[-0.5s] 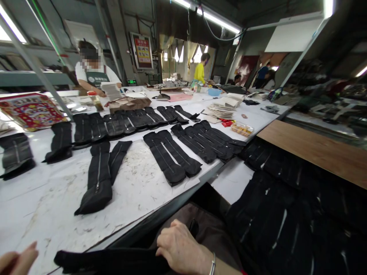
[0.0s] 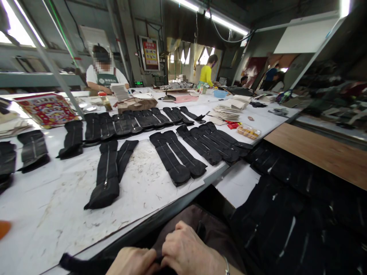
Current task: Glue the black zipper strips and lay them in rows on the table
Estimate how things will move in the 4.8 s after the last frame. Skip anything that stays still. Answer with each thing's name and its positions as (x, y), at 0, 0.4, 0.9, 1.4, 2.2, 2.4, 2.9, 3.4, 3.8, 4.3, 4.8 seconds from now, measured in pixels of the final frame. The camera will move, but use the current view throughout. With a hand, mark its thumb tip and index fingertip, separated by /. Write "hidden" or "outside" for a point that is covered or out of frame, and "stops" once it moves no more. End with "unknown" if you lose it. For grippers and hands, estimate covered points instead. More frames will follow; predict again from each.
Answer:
black zipper strip: (109, 265) (169, 260) (175, 250) (175, 252) (173, 255) (175, 255) (174, 247) (167, 238) (166, 236) (171, 237) (173, 243)
right hand: (160, 265)/(171, 263) (182, 246)/(180, 231) (179, 233)/(178, 224) (182, 233)/(183, 234) (178, 227)/(179, 231) (177, 229)/(179, 232) (181, 233)/(177, 219) (179, 235)/(166, 229) (176, 222)/(167, 222) (174, 218)/(172, 225) (171, 228)/(169, 228)

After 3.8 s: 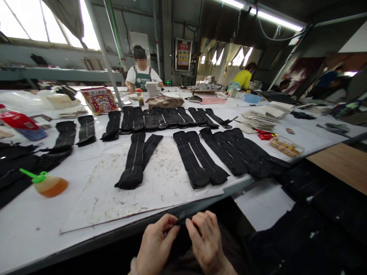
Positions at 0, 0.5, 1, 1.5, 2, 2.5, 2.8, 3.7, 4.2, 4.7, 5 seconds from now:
black zipper strip: (181, 235) (187, 239) (189, 245) (186, 244) (171, 239) (168, 242) (164, 235) (155, 239) (153, 197) (179, 229) (186, 236)
left hand: (179, 225)/(179, 226) (186, 227)/(186, 222) (186, 231)/(185, 233) (182, 235)/(179, 238) (168, 224)/(167, 224) (164, 224)/(155, 235) (161, 218)/(153, 230) (158, 219)/(154, 226) (113, 184)/(105, 161) (164, 209)/(163, 208) (169, 213)/(166, 217)
right hand: (194, 226)/(185, 222) (192, 221)/(189, 227) (188, 229)/(186, 229) (183, 220)/(181, 221) (180, 227)/(181, 233) (177, 220)/(178, 230) (176, 225)/(178, 222) (169, 243)/(174, 201) (176, 212)/(177, 225) (203, 239)/(203, 252) (206, 247)/(207, 260)

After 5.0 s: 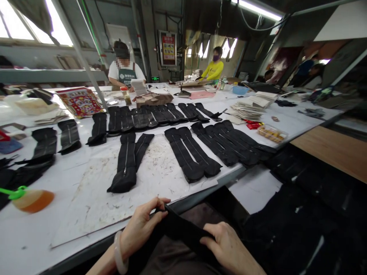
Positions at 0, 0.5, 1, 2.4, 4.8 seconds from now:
black zipper strip: (183, 229) (170, 231) (174, 230) (180, 228) hidden
left hand: (164, 210)/(162, 214) (162, 213)/(163, 216) (165, 216)/(168, 210) (169, 223)/(173, 228) unknown
right hand: (204, 237)/(205, 248) (171, 218)/(172, 232) (177, 217)/(177, 230) (178, 214)/(177, 218) (205, 183)/(206, 176)

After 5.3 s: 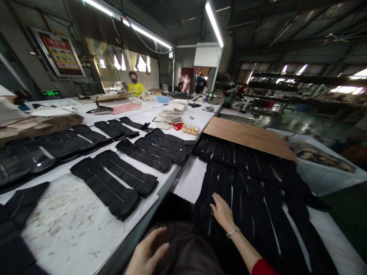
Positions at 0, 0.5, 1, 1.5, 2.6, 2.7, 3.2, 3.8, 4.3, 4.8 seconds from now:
black zipper strip: (205, 197) (207, 196) (180, 220) (117, 272) outside outside outside outside outside outside
left hand: (165, 242)/(165, 230) (201, 196)/(201, 199) (163, 227)/(159, 228) outside outside outside outside outside outside outside
right hand: (213, 203)/(212, 195) (215, 199)/(212, 191) (207, 194)/(205, 194) (149, 230)/(150, 226) (121, 265)/(124, 270) (120, 266)/(123, 271) (121, 269)/(123, 270) (126, 262)/(116, 270) (122, 267)/outside outside

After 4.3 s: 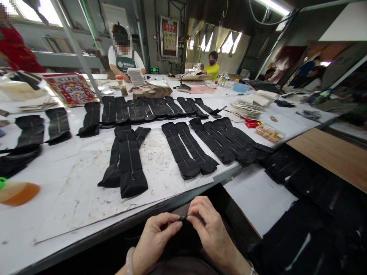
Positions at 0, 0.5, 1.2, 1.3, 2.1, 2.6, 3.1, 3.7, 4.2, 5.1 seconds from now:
black zipper strip: (183, 231) (187, 236) (171, 218) (168, 217) (161, 216) (160, 214) (150, 224) (149, 208) (174, 223) (164, 223)
left hand: (183, 224)/(183, 227) (185, 221)/(181, 222) (169, 214)/(167, 218) (165, 212)/(163, 216) (157, 216)/(158, 217) (154, 217)/(154, 221) (154, 214)/(153, 223) (124, 201)/(123, 178) (157, 207)/(157, 211) (159, 216)/(159, 214)
right hand: (193, 214)/(192, 222) (184, 217)/(186, 220) (176, 212)/(179, 209) (176, 213)/(179, 210) (171, 209)/(172, 217) (173, 209)/(172, 215) (154, 233)/(170, 188) (168, 215)/(177, 222) (189, 229)/(196, 240) (171, 215)/(173, 230)

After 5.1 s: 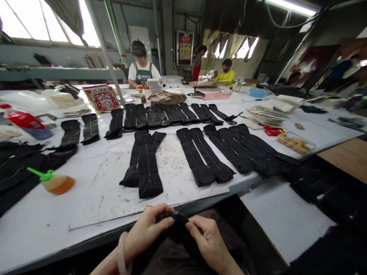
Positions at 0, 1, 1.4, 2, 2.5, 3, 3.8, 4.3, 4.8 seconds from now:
black zipper strip: (180, 229) (181, 231) (184, 233) (186, 237) (176, 236) (173, 233) (170, 230) (163, 232) (181, 246)
left hand: (176, 220)/(175, 219) (184, 224)/(180, 222) (181, 225)/(183, 226) (179, 225)/(178, 229) (175, 227)/(173, 230) (168, 228)/(172, 224) (168, 218)/(164, 226) unknown
right hand: (187, 221)/(188, 237) (193, 219)/(184, 220) (189, 218)/(190, 224) (183, 215)/(183, 208) (178, 223)/(175, 229) (178, 226)/(175, 230) (172, 227)/(170, 226) (187, 236)/(188, 236) (186, 244)/(189, 247)

